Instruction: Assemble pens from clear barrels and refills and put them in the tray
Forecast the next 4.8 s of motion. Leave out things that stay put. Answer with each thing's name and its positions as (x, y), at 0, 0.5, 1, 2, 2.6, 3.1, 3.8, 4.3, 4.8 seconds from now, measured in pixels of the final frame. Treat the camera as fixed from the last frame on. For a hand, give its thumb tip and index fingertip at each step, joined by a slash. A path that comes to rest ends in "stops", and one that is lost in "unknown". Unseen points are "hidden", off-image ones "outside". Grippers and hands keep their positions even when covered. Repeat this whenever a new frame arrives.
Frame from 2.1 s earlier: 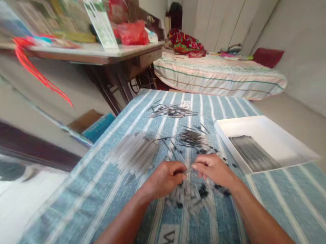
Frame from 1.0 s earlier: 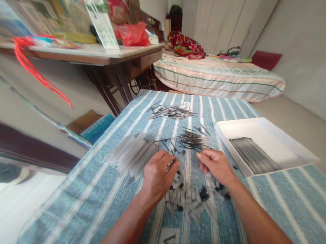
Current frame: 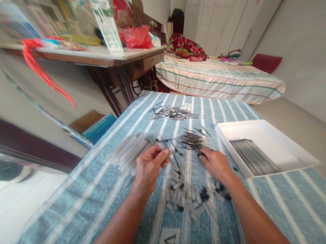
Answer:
clear pen with black tip: (166, 155) (168, 157) (167, 158) (168, 156) (171, 157) (171, 159) (174, 160) (240, 150) (246, 155)
translucent pen cap: hidden hidden (185, 172) (183, 171) (180, 168) (180, 168) hidden hidden hidden
left hand: (170, 151)/(170, 155) (170, 150)/(169, 153) (169, 151)/(168, 153) (167, 150)/(168, 151) (171, 152)/(171, 154) (171, 154)/(170, 157) (175, 154)/(174, 158) (176, 154)/(176, 155) unknown
right hand: (202, 156)/(200, 154) (185, 173)/(184, 170) (185, 175)/(185, 175) (183, 176)/(183, 173) (184, 174)/(184, 173) (184, 173)/(185, 175) (184, 168)/(184, 170) (235, 150)/(234, 153) (247, 160)/(247, 167)

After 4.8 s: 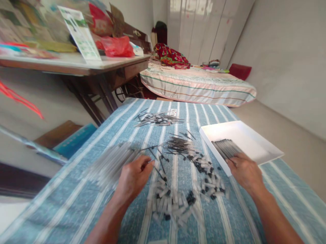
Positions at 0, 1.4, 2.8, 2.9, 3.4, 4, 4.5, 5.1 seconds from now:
clear pen barrel: hidden (145, 169) (146, 166) (147, 166) (148, 167) (149, 169) (150, 177) (145, 167)
thin black pen refill: hidden (160, 166) (162, 164) (163, 164) (172, 157) (172, 161) (167, 169) hidden
right hand: (228, 160)/(229, 166) (171, 170)/(171, 174) (170, 168)/(171, 169) (173, 167)/(173, 169) (186, 158)/(186, 160) (187, 159)/(187, 161) (183, 163)/(182, 166) (174, 160)/(171, 157)

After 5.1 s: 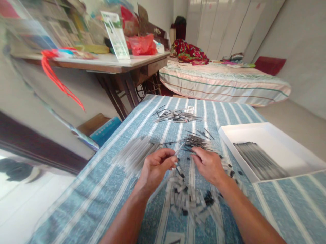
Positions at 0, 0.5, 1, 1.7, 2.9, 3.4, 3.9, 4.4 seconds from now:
clear pen barrel: (167, 158) (175, 154) (181, 155) (184, 160) (186, 170) (186, 171) (186, 174) (184, 175)
small black pen tip: hidden hidden (194, 150) (203, 154) (199, 167) (196, 169) hidden hidden
left hand: (177, 158)/(177, 156) (183, 158)/(179, 152) (188, 158)/(182, 154) (192, 164)/(188, 157) (195, 175)/(193, 175) (193, 176)/(193, 178) (192, 180)/(191, 183) (187, 178)/(188, 182)
right hand: (193, 156)/(190, 152) (194, 160)/(191, 157) (195, 157)/(194, 154) (205, 156)/(201, 153) (201, 169)/(197, 169) (199, 170)/(196, 172) (195, 169)/(199, 183) (193, 170)/(195, 181)

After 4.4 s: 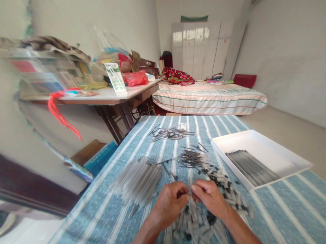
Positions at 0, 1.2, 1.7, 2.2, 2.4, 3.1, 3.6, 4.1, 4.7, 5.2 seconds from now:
clear pen barrel: (183, 193) (183, 193) (185, 191) (188, 193) (189, 193) (174, 185) (173, 177) (177, 181) stops
translucent pen cap: hidden hidden hidden hidden hidden hidden (198, 208) (196, 196) (196, 193) (196, 191)
left hand: (186, 196)/(188, 200) (186, 197)/(188, 202) (187, 195)/(188, 199) (189, 193)/(191, 199) (190, 193)/(192, 199) (181, 184)/(180, 186) (174, 174)/(173, 169) (176, 175)/(175, 175) (178, 176)/(176, 177) (176, 176)/(177, 179)
right hand: (191, 187)/(195, 198) (190, 191)/(197, 199) (191, 187)/(198, 196) (193, 185)/(199, 196) (194, 185)/(200, 197) (193, 192)/(202, 200) (198, 212)/(202, 216) (196, 198)/(196, 199) (195, 195)/(195, 198) (194, 193)/(191, 192)

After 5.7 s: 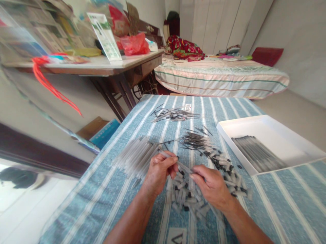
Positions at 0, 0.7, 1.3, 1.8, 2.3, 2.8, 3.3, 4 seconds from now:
clear pen barrel: (178, 163) (176, 160) (236, 156) (250, 150) (250, 153) (247, 152) hidden hidden
left hand: (177, 158)/(176, 160) (180, 157)/(178, 162) (180, 156)/(181, 158) (183, 158)/(182, 159) (178, 157)/(178, 158) (171, 157)/(171, 161) (168, 170)/(168, 172) (167, 171)/(168, 174)
right hand: (193, 175)/(191, 177) (188, 173)/(186, 172) (229, 153)/(227, 156) (255, 154)/(255, 161) (256, 158)/(256, 164) (249, 156)/(249, 158) (184, 170)/(185, 172) (185, 171)/(185, 175)

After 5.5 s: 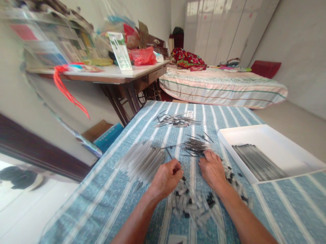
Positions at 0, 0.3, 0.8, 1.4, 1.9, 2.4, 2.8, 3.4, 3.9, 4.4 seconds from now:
clear pen barrel: (173, 170) (172, 168) (171, 167) (172, 166) (175, 172) (177, 169) (176, 165) (181, 171) (182, 173) (183, 174)
thin black pen refill: (194, 156) (193, 156) (195, 158) (198, 159) (198, 165) hidden hidden hidden hidden hidden
small black pen tip: hidden hidden hidden hidden hidden (202, 166) (202, 166) (199, 167) (197, 168) (196, 169)
left hand: (181, 172)/(180, 175) (178, 169)/(177, 172) (177, 168)/(178, 171) (177, 167)/(180, 169) (181, 174)/(184, 177) (187, 172)/(188, 172) (184, 167)/(184, 165) (190, 174)/(190, 174) (191, 176)/(192, 177) (192, 177)/(192, 178)
right hand: (202, 162)/(200, 164) (202, 165)/(199, 165) (215, 156)/(211, 155) (217, 155)/(213, 156) (212, 157)/(208, 159) (205, 163)/(203, 161) (205, 166)/(200, 168) (200, 166)/(199, 165) (199, 169)/(199, 167) (198, 172)/(197, 168)

